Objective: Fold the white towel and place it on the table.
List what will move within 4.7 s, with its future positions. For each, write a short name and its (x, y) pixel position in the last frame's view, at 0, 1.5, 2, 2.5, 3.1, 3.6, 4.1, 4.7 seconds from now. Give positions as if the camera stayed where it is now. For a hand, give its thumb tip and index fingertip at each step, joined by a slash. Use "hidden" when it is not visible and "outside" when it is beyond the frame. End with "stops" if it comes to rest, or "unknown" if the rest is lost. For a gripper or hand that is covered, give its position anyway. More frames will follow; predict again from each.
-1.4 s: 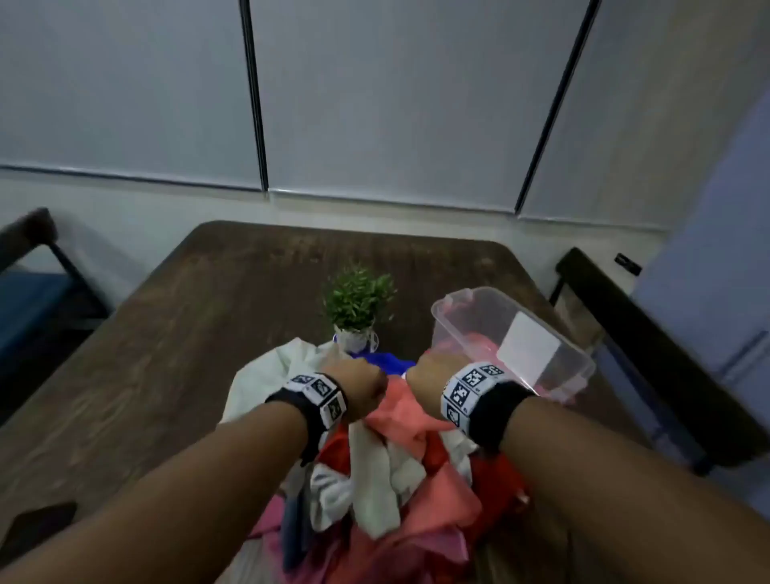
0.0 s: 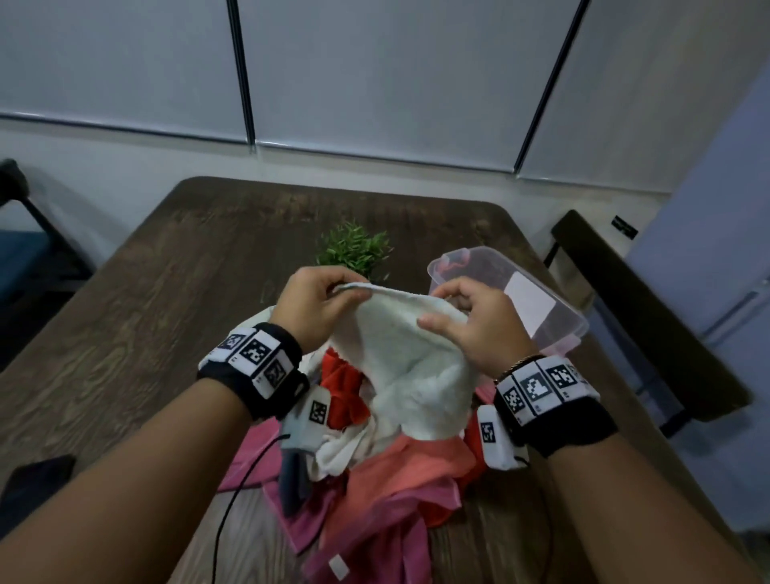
white towel with blue logo: (407, 355) (383, 343) (360, 387) (360, 402) (354, 404) (377, 300) (371, 361) (404, 315)
left hand: (366, 290)/(367, 292) (288, 215)/(290, 212) (294, 377)/(291, 372) (292, 446)/(294, 437) (289, 367)/(286, 373) (283, 269)/(290, 266) (355, 280)/(351, 284) (368, 253)/(365, 245)
right hand: (421, 320)/(432, 304) (488, 234)/(490, 229) (442, 390)/(441, 384) (440, 445)/(435, 430) (418, 383)/(421, 377) (468, 294)/(466, 287) (428, 311)/(420, 307) (440, 244)/(437, 236)

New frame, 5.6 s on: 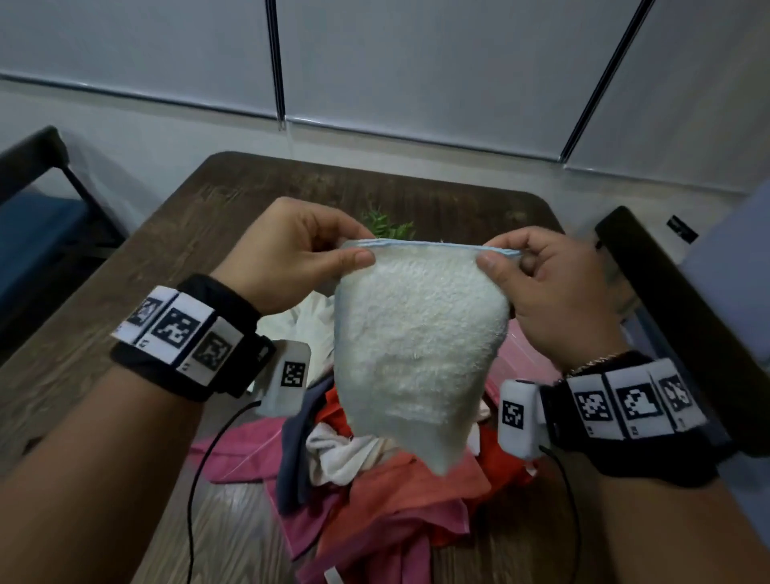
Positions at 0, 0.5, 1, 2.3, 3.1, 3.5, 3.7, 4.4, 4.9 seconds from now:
white towel with blue logo: (417, 343) (384, 406) (385, 419) (383, 412) (378, 416) (385, 412) (400, 416) (557, 465) (477, 437)
coral orange towel: (403, 491) (403, 491) (403, 491) (403, 491) (403, 491) (403, 491) (403, 491) (403, 491) (433, 456)
pile of mixed colored cloths: (337, 421) (337, 421) (337, 421) (337, 421) (337, 421) (337, 421) (337, 421) (471, 421) (417, 375)
left hand: (372, 254)/(373, 248) (359, 405)/(362, 396) (365, 387)/(363, 372) (354, 417)/(348, 381) (335, 403)/(347, 398) (364, 414)/(357, 366) (378, 424)/(376, 406) (450, 455)/(451, 429) (397, 476)/(398, 405)
right hand: (480, 256)/(481, 254) (432, 399)/(427, 394) (422, 414)/(427, 395) (401, 412)/(410, 387) (421, 393)/(416, 399) (416, 408)/(422, 382) (433, 386)/(436, 368) (562, 451)/(562, 437) (462, 430)/(465, 408)

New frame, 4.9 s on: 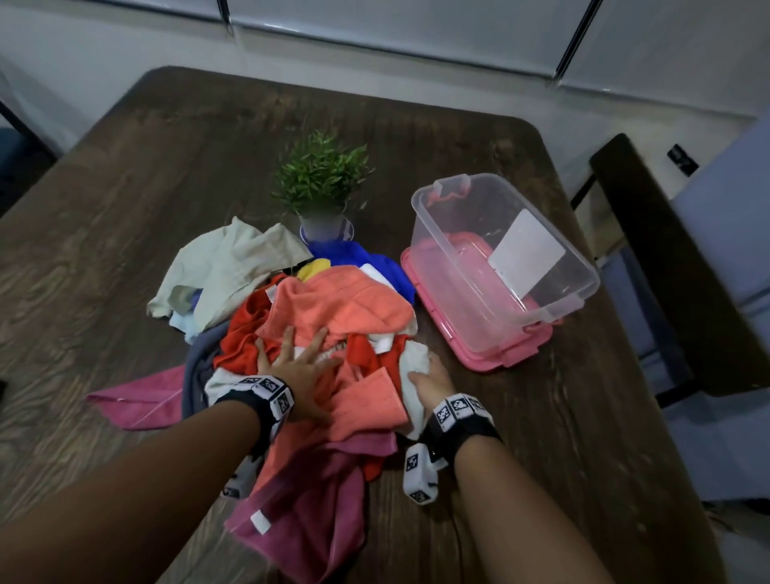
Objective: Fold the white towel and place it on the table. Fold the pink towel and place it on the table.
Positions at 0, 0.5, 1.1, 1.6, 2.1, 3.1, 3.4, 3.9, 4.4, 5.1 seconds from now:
white towel with blue logo: (414, 385) (462, 408) (460, 428) stops
coral orange towel: (355, 407) (348, 405) (353, 403) (278, 381) (267, 278) (174, 110) (241, 321) (274, 324) (268, 318) (234, 322)
pile of mixed colored cloths: (295, 323) (291, 314) (88, 386) stops
left hand: (335, 423)/(343, 352) (333, 410)/(338, 350) (341, 399)/(341, 388) (313, 330)/(300, 327) (222, 167)/(227, 166) outside (211, 289)/(210, 292) (218, 286)/(217, 285) (234, 283)/(225, 271) (256, 213)/(243, 200)
right hand: (411, 375)/(418, 353) (472, 391)/(494, 371) (385, 396)/(398, 389) (421, 302)/(413, 294) (478, 192)/(469, 188) (479, 134)/(474, 118) (438, 302)/(425, 314) (407, 301)/(402, 304) (351, 302)/(351, 280) (377, 210)/(387, 169)

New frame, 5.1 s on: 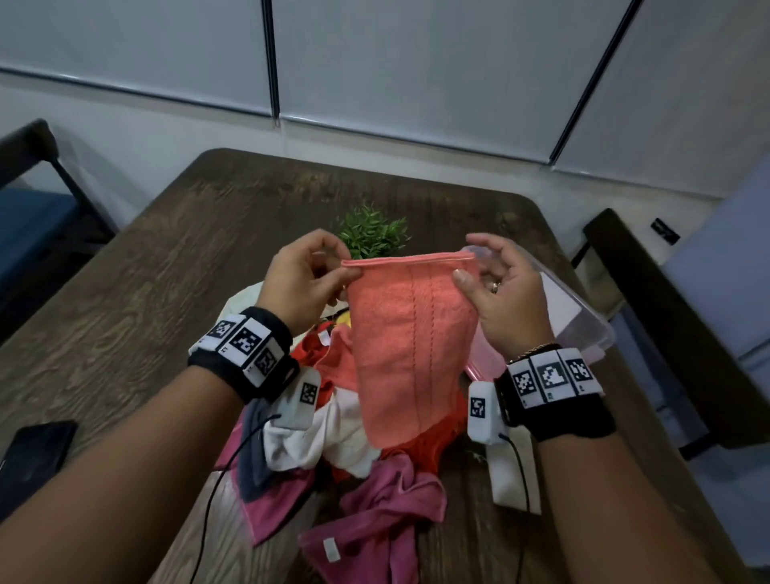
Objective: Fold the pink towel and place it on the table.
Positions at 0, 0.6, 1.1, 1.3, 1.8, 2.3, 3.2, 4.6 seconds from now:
coral orange towel: (409, 347) (398, 301) (378, 380) (373, 407) (377, 421) (375, 404) (380, 389) (423, 407)
left hand: (356, 273)/(348, 264) (349, 233)/(349, 224) (344, 301)/(349, 298) (348, 387)/(348, 385) (344, 437)/(349, 432) (351, 366)/(343, 370) (357, 397)/(365, 368) (411, 361)/(398, 349)
right hand: (454, 273)/(465, 244) (466, 274)/(469, 252) (427, 320)/(423, 306) (430, 392)/(423, 379) (405, 451)/(413, 442) (402, 399)/(409, 391) (409, 394)/(417, 358) (401, 399)/(411, 369)

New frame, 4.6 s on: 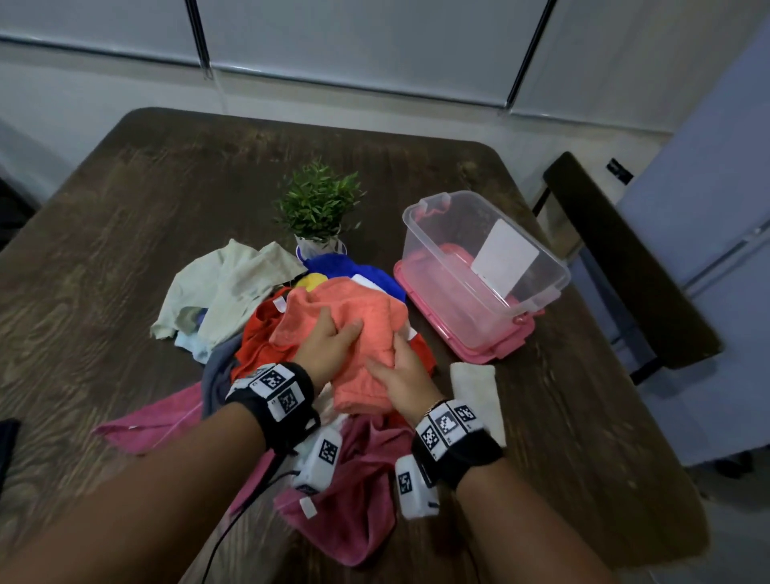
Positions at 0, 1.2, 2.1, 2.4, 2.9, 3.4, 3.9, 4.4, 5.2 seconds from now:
coral orange towel: (365, 361) (477, 380) (454, 395) stops
pink towel with white tag: (355, 488) (355, 488) (353, 434) (355, 368) (381, 353) (383, 358) (363, 322) (349, 409) (334, 462)
left hand: (367, 318)/(355, 309) (359, 389)/(373, 377) (348, 382)/(347, 382) (313, 326)/(305, 320) (363, 357)/(360, 320) (325, 310)/(333, 319) (271, 295)/(274, 293) (273, 301)/(274, 299) (288, 452)/(268, 452)
right hand: (361, 358)/(370, 327) (449, 408)/(470, 372) (392, 392)/(379, 386) (419, 312)/(418, 309) (392, 294)/(380, 283) (416, 274)/(415, 269) (461, 272)/(451, 264) (432, 297)/(429, 296) (395, 463)/(410, 461)

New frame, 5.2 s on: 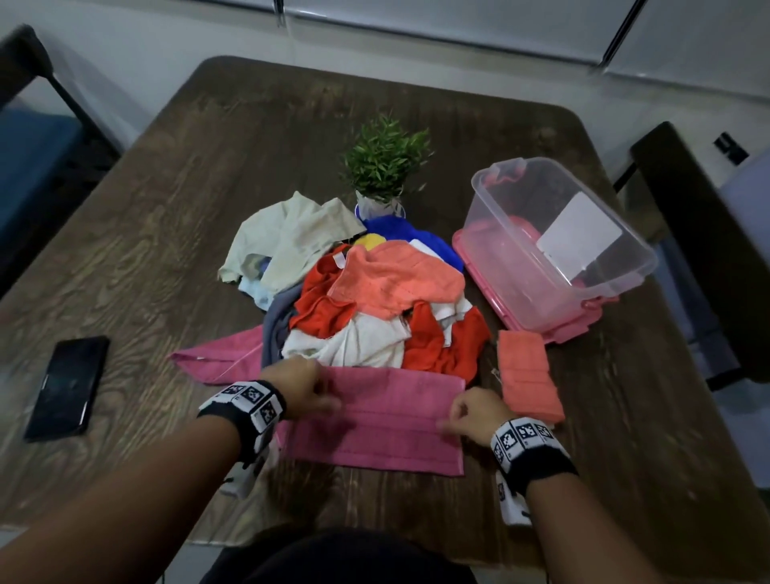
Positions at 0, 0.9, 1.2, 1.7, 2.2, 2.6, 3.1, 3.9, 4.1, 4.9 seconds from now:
pink towel with white tag: (379, 419) (394, 376) (394, 402) (396, 425) (417, 442) (397, 445) (381, 443) (396, 439) (401, 442) (384, 446)
left hand: (338, 402)/(319, 399) (313, 327)/(308, 336) (322, 333)/(319, 338) (338, 409)/(315, 378) (374, 424)/(378, 413) (359, 414)/(367, 415) (356, 399)/(350, 414) (373, 398)/(366, 401) (373, 410)/(387, 415) (367, 420)/(367, 388)
right hand: (439, 430)/(454, 431) (482, 351)/(477, 348) (474, 366)/(469, 363) (459, 429)/(473, 418) (486, 436)/(488, 418) (433, 430)/(435, 407) (398, 419)/(404, 416) (421, 424)/(426, 411) (417, 428)/(419, 395) (383, 473)/(400, 429)

